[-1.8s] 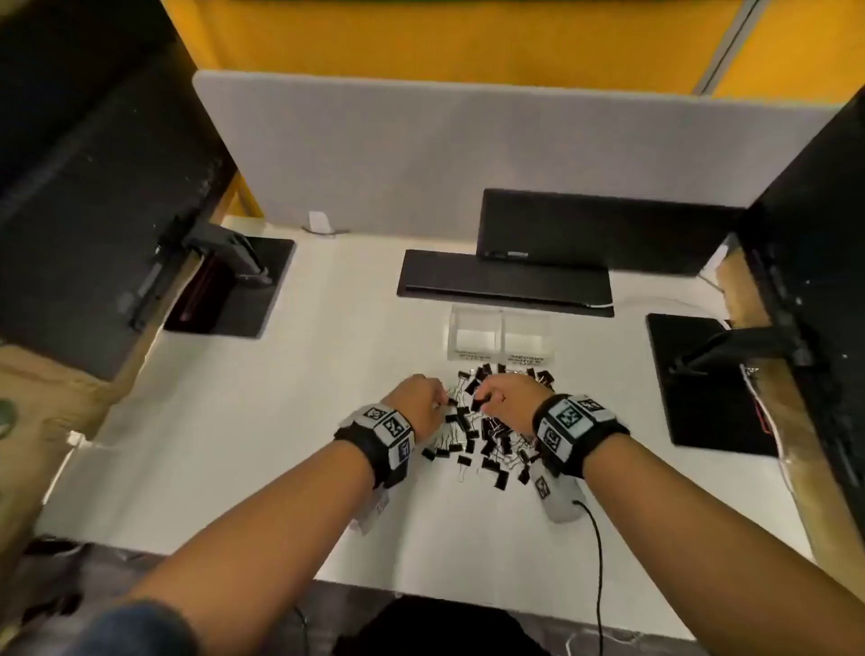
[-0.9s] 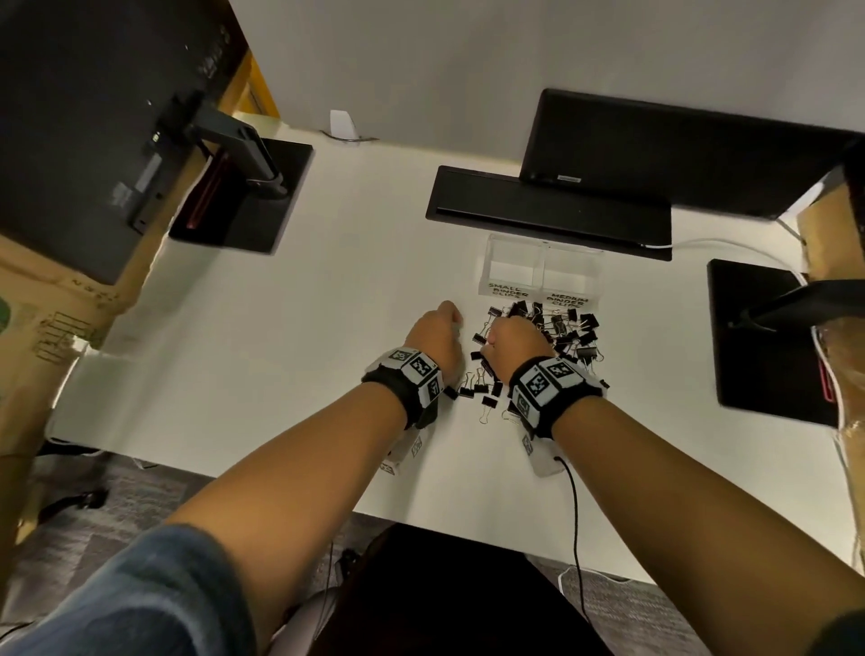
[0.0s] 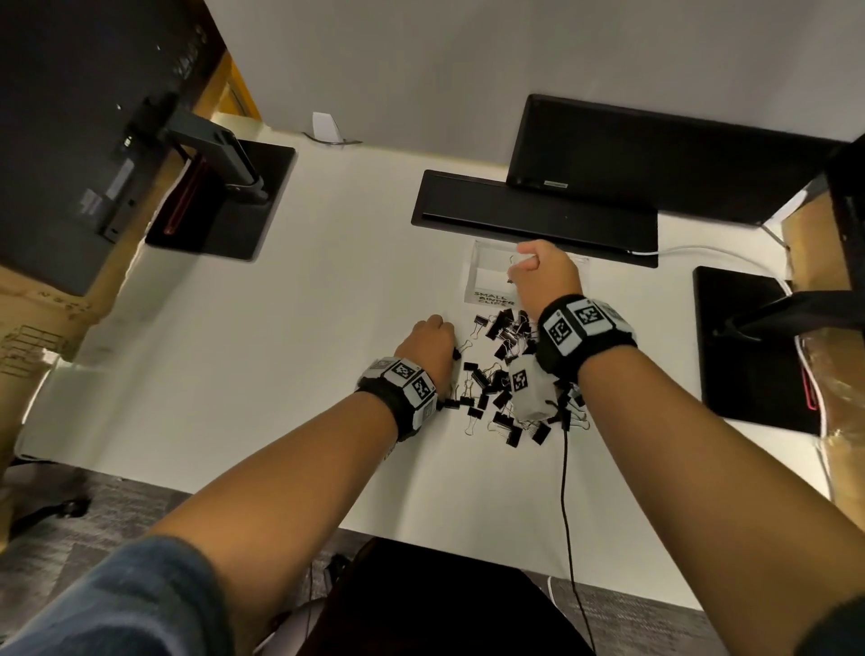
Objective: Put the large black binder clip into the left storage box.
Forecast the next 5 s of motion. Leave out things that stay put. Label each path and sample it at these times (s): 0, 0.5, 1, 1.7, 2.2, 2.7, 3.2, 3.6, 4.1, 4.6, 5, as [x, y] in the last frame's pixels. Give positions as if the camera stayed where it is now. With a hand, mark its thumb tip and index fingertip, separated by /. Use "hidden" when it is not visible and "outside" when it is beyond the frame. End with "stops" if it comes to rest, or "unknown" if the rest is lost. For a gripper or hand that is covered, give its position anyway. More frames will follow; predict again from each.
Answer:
small black binder clip: [512, 277] [488, 285] [488, 285] hidden hidden hidden hidden hidden hidden hidden hidden
small black binder clip: [480, 322] [482, 337] [485, 352] [503, 284] [503, 284] [503, 284] [503, 284] [503, 284] [503, 284] [503, 284] hidden
small black binder clip: [456, 354] hidden hidden hidden hidden [489, 273] stops
small black binder clip: [436, 405] [436, 405] [436, 405] [436, 405] [436, 405] [438, 404] [435, 381] [423, 384] [429, 371] hidden hidden
small black binder clip: [474, 414] [474, 414] [474, 414] [474, 414] [474, 414] [474, 414] [469, 395] [451, 402] [468, 346] [487, 282] [487, 282]
left hand: [439, 366]/[446, 343] [457, 359]/[450, 347] [458, 363]/[451, 358] [490, 266]/[497, 266] [490, 300]/[502, 295] [440, 410]/[443, 394] [438, 386]/[439, 366] [424, 388]/[426, 366] [430, 367]/[425, 363] [437, 357]/[436, 353] [445, 364]/[443, 359]
right hand: [522, 264]/[522, 244] [495, 341]/[473, 323] [487, 351]/[485, 348] [551, 281]/[532, 274] [488, 372]/[484, 365] [477, 378]/[471, 371] [468, 396]/[461, 388] [456, 403]/[444, 395] [458, 407]/[443, 402] [516, 265]/[507, 256] [500, 303]/[487, 293]

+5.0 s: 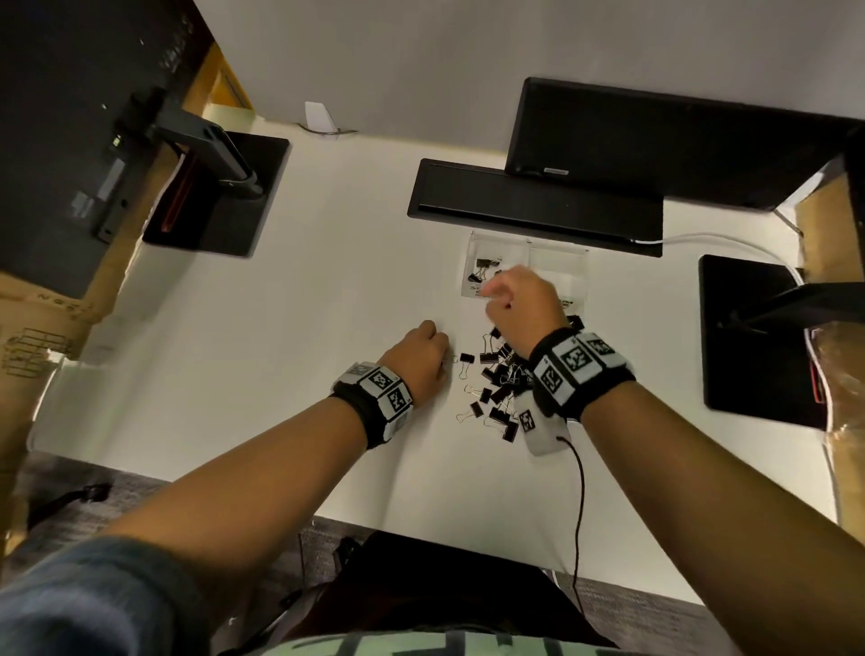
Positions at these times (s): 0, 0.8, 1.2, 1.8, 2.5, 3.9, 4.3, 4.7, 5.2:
small black binder clip: [466, 358] [466, 358] [466, 358] [475, 376] [486, 398] hidden hidden hidden hidden
left hand: [441, 359]/[439, 353] [493, 282]/[497, 265] [499, 296]/[504, 283] [466, 359]/[467, 338] [481, 395]/[496, 385] [502, 257]/[513, 249] [490, 284]/[500, 285] [492, 372]/[513, 359] [526, 412]/[548, 386]
right hand: [495, 298]/[481, 288] [502, 381]/[477, 368] [507, 364]/[495, 357] [504, 374]/[490, 359] [524, 369]/[521, 377] [475, 411]/[473, 405] [535, 270]/[526, 282] [537, 267]/[528, 263] [547, 406]/[550, 391]

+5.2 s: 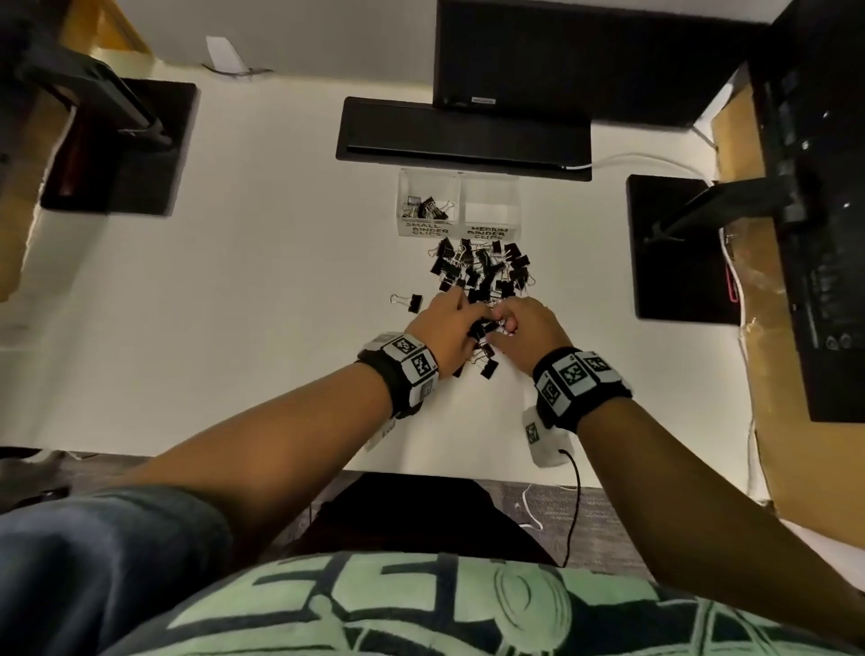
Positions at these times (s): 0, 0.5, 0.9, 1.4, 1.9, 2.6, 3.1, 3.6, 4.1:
small black binder clip: hidden hidden hidden [484, 307] [439, 183] hidden hidden hidden hidden
left hand: [471, 340]/[490, 313] [445, 329]/[445, 307] [445, 315]/[452, 308] [433, 278]/[452, 285] [420, 310]/[438, 302] [416, 182]/[430, 165] [461, 283]/[458, 273] [446, 290]/[444, 286] [439, 281]/[443, 276]
right hand: [490, 332]/[493, 318] [503, 326]/[501, 308] [483, 320]/[471, 305] [485, 296]/[478, 298] [449, 177]/[445, 176] [457, 321]/[454, 315] [490, 303]/[491, 280] [489, 293]/[482, 291] [478, 277]/[482, 267]

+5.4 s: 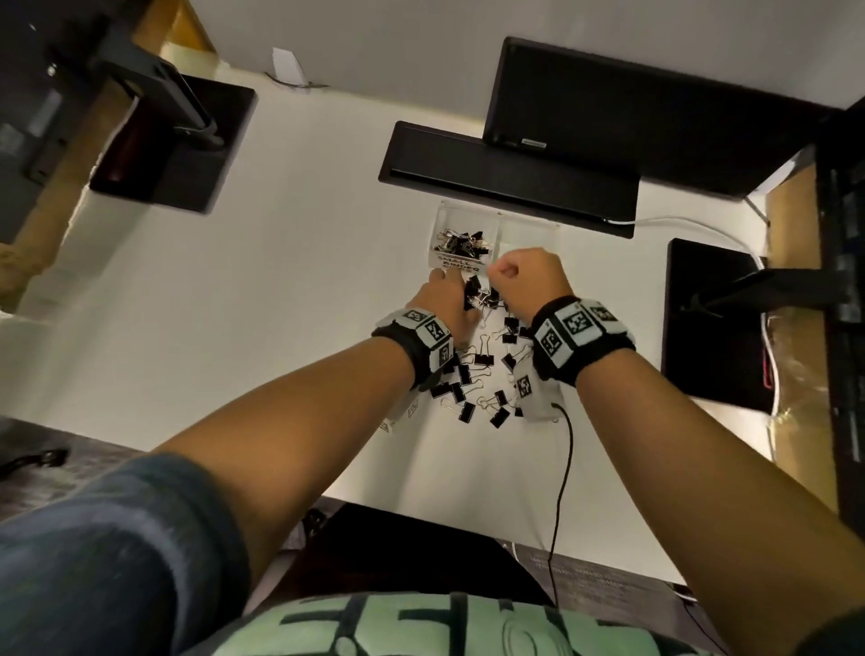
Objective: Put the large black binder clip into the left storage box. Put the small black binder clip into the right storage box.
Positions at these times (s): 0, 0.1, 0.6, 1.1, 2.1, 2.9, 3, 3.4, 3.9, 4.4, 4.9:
small black binder clip: hidden hidden hidden [487, 311] [475, 312] [481, 228] hidden hidden hidden hidden hidden
left hand: [480, 310]/[459, 283] [483, 312]/[460, 285] [461, 328]/[450, 301] [459, 306]/[461, 295] [446, 226]/[448, 215] [445, 323]/[456, 321] [444, 336]/[458, 333] [443, 312]/[461, 309] [455, 361]/[458, 341] [457, 340]/[467, 330] [498, 396]/[504, 385]
right hand: [502, 263]/[497, 284] [499, 291]/[489, 291] [514, 315]/[503, 315] [487, 316]/[486, 303] [485, 321]/[464, 299] [484, 229]/[484, 212] [495, 229]/[490, 212] [523, 337]/[513, 333] [529, 374]/[514, 370] [533, 376]/[519, 367] [540, 414]/[546, 402]

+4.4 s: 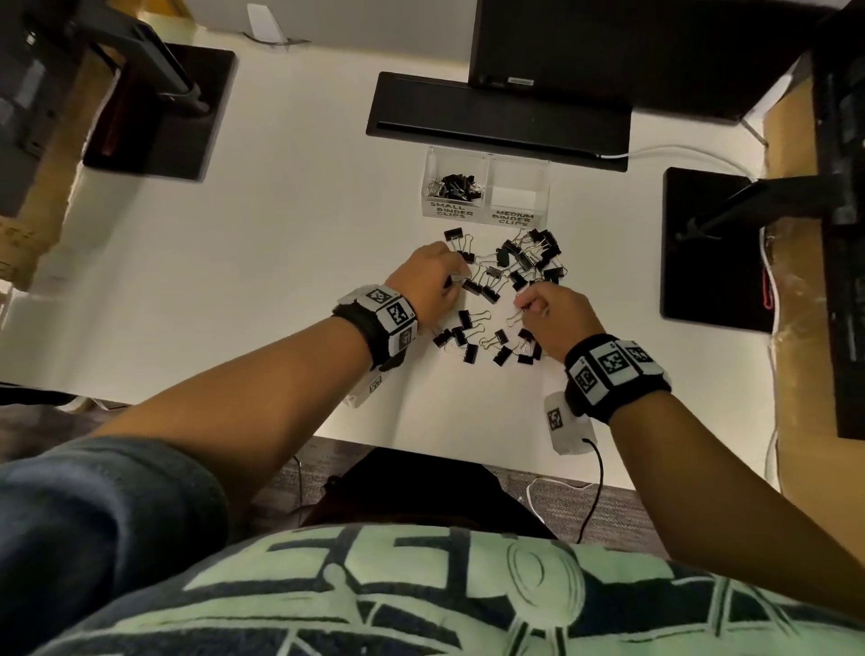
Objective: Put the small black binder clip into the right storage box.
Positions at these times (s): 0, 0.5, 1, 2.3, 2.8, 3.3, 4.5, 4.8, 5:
small black binder clip: hidden hidden [518, 332] [528, 318] [484, 182] hidden hidden hidden hidden
small black binder clip: hidden hidden hidden hidden [433, 242] [457, 167] hidden hidden hidden
left hand: [455, 282]/[465, 272] [499, 335]/[505, 325] [461, 313]/[487, 302] [492, 330]/[487, 316] [452, 247]/[449, 237] [456, 168]/[460, 157] [503, 320]/[504, 295] [504, 284]/[513, 273] [516, 286]/[528, 269]
right hand: [532, 311]/[518, 303] [542, 348]/[547, 336] [517, 336]/[513, 317] [525, 324]/[529, 310] [487, 189]/[484, 171] [572, 238]/[554, 228] [554, 314]/[559, 302] [519, 315]/[521, 300] [529, 321]/[528, 300]

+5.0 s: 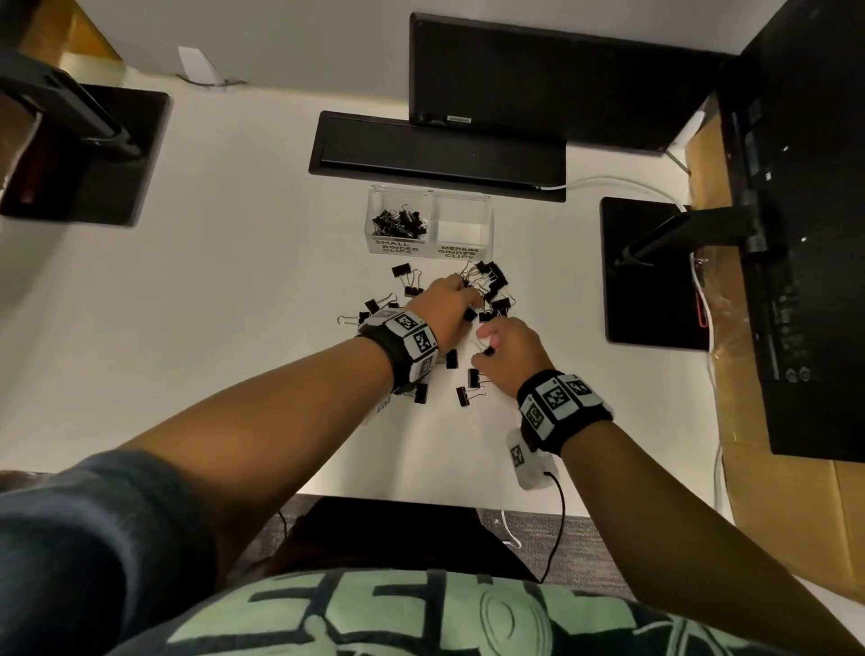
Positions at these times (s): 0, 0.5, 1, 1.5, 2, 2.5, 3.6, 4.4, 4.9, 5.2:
small black binder clip: [488, 352] hidden hidden hidden [435, 203] hidden hidden hidden hidden hidden
small black binder clip: hidden hidden hidden hidden hidden hidden [484, 291] [479, 227] hidden hidden
left hand: [465, 320]/[477, 302] [456, 321]/[461, 310] [434, 294]/[442, 297] [449, 335]/[458, 318] [419, 344]/[437, 309] [410, 194]/[405, 208] [452, 303]/[449, 290] [436, 260]/[440, 260] [376, 195]/[386, 194] [393, 223]/[411, 207]
right hand: [480, 354]/[479, 333] [503, 297]/[508, 290] [487, 297]/[503, 291] [487, 289]/[491, 300] [438, 210]/[436, 197] [487, 210]/[475, 202] [479, 299]/[489, 287] [470, 234]/[458, 231] [449, 218]/[432, 215] [486, 318]/[472, 322]

